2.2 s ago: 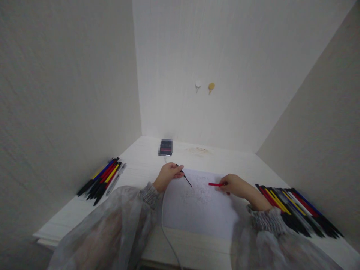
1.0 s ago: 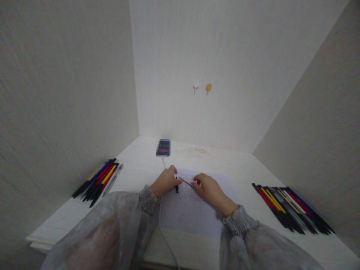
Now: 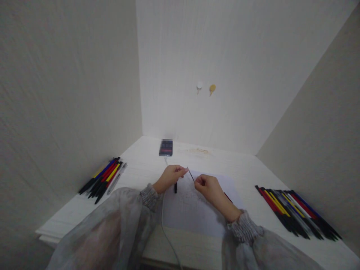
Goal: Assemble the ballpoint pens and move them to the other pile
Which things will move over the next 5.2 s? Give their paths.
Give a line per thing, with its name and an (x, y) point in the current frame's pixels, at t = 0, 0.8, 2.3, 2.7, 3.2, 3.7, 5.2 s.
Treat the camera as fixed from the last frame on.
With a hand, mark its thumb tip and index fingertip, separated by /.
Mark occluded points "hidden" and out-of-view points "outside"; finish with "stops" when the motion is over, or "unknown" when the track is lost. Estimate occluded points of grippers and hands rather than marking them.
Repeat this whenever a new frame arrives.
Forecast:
thin ink refill: (193, 178) (198, 187) (199, 191) (199, 191) (199, 191) (199, 191) (201, 196)
left hand: (188, 169)/(186, 175) (190, 180)/(186, 185) (180, 183)/(177, 182) (184, 185)/(180, 185) (189, 186)/(185, 186) (188, 180)/(184, 182) (196, 191)/(186, 188)
right hand: (197, 184)/(196, 187) (202, 190)/(201, 193) (208, 183)/(208, 183) (212, 189)/(211, 190) (210, 186)/(209, 186) (203, 182)/(205, 187) (199, 190)/(203, 193)

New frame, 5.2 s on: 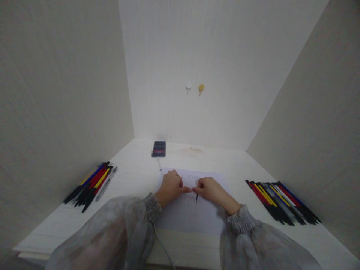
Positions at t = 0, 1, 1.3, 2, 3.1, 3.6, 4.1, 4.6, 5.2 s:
thin ink refill: (197, 195) (192, 181) (186, 185) (186, 185) (195, 171) (184, 181) (185, 181) (195, 178) (193, 169)
black pen grip tip: (174, 189) (174, 189) (174, 189) (174, 189) (174, 189) (176, 168) (177, 167) (189, 179) (186, 176)
left hand: (191, 191)/(182, 188) (180, 166)/(181, 165) (181, 166)/(182, 167) (184, 167)/(184, 170) (179, 185)/(174, 175) (175, 162)/(175, 163) (174, 161)/(174, 162) (189, 182)/(187, 178) (191, 181)/(187, 178)
right hand: (194, 189)/(199, 191) (191, 188)/(192, 190) (188, 193)/(189, 191) (187, 191)/(186, 191) (194, 176)/(194, 179) (187, 191)/(188, 192) (188, 189)/(189, 191) (199, 175)/(200, 173) (207, 183)/(208, 183)

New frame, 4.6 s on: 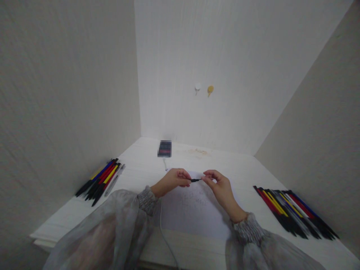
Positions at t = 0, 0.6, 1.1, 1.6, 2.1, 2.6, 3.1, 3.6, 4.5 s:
red pen barrel: hidden hidden hidden hidden (226, 194) (204, 191) (202, 192) (210, 172) (197, 180)
thin ink refill: (199, 180) (197, 171) (187, 166) (191, 169) (187, 166) (188, 165) (190, 168) (190, 165) hidden
black pen grip tip: (192, 181) (189, 178) (183, 173) (185, 178) (182, 174) (183, 175) (184, 176) (183, 172) (185, 178)
left hand: (192, 183)/(190, 180) (194, 183)/(191, 180) (187, 180)/(191, 175) (195, 182)/(193, 185) (192, 177)/(191, 178) (194, 177)/(193, 178) (195, 181)/(195, 180) (188, 170)/(187, 172) (188, 182)/(188, 174)
right hand: (202, 177)/(204, 175) (211, 186)/(212, 187) (209, 190)/(205, 187) (198, 183)/(198, 178) (222, 189)/(223, 190) (202, 189)/(203, 191) (199, 188)/(199, 189) (209, 172)/(208, 171) (199, 181)/(196, 179)

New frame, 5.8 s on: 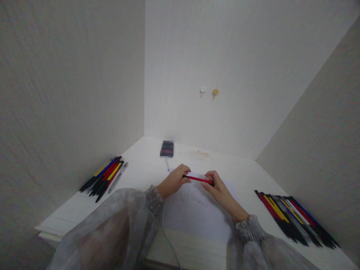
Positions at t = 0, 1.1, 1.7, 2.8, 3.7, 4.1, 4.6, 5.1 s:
red pen barrel: (201, 180) (201, 180) (201, 181) (200, 183) (199, 185) (200, 183) (200, 180) (223, 167)
black pen grip tip: (185, 176) hidden (187, 178) (187, 178) (187, 178) (187, 178) (196, 172) (206, 165)
left hand: (191, 181)/(192, 173) (193, 180)/(193, 180) (191, 182)/(197, 172) (189, 181)/(194, 169) (188, 182)/(194, 176) (189, 180)/(190, 177) (190, 175)/(191, 177) (182, 167)/(182, 155)
right hand: (204, 181)/(205, 178) (204, 182)/(202, 181) (203, 181)/(202, 178) (201, 183)/(199, 186) (202, 184)/(200, 182) (200, 186)/(198, 184) (202, 179)/(199, 178) (228, 166)/(227, 166)

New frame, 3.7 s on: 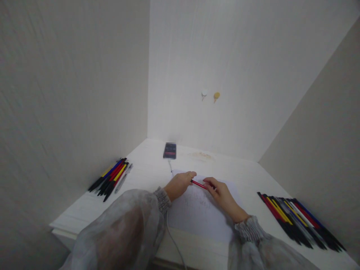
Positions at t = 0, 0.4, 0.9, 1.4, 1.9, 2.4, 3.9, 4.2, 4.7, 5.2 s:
red pen barrel: (202, 186) (204, 185) (204, 181) (228, 168) (245, 178) (247, 179) (245, 178) (244, 184) (240, 175) (252, 182)
black pen grip tip: (190, 179) (190, 179) (200, 173) (209, 167) (226, 189) (224, 187) (224, 171) (221, 179) (224, 184) (230, 179)
left hand: (192, 183)/(197, 177) (192, 181)/(194, 178) (193, 176)/(195, 178) (186, 169)/(186, 157) (185, 170)/(188, 162) (183, 169)/(187, 162) (185, 174)/(188, 171) stops
right hand: (206, 185)/(203, 183) (204, 186)/(202, 185) (205, 180)/(203, 179) (231, 167)/(230, 168) (252, 168)/(241, 176) (248, 169)/(240, 170) (228, 174)/(228, 174) (222, 177)/(222, 180) (222, 176)/(226, 184) (231, 173)/(231, 179)

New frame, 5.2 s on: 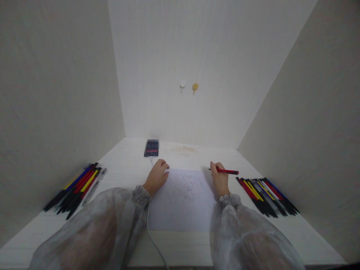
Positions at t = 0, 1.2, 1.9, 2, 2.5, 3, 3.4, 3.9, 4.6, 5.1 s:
red pen barrel: (226, 172) (215, 169) (239, 187) (241, 187) (244, 193) stops
black pen grip tip: (211, 170) (210, 179) hidden hidden hidden hidden hidden hidden hidden hidden
clear gray pen: (94, 187) (94, 187) (94, 187) (94, 187) (94, 187) (94, 187) (94, 187) (117, 177) (145, 165) (180, 163)
left hand: (168, 172)/(170, 168) (167, 172)/(169, 168) (167, 172)/(170, 169) (168, 172)/(170, 169) (167, 172)/(169, 169) (165, 170)/(169, 168) (147, 167)/(149, 164) (114, 171)/(116, 169) (153, 166)/(156, 165) (174, 165)/(171, 158)
right hand: (212, 164)/(211, 169) (215, 161)/(210, 166) (246, 191)/(241, 191) (247, 192)/(245, 192) (250, 191)/(247, 191) (203, 162)/(202, 163) (192, 170)/(191, 170) (192, 171)/(191, 172) (187, 173)/(186, 175) (190, 168)/(188, 170)

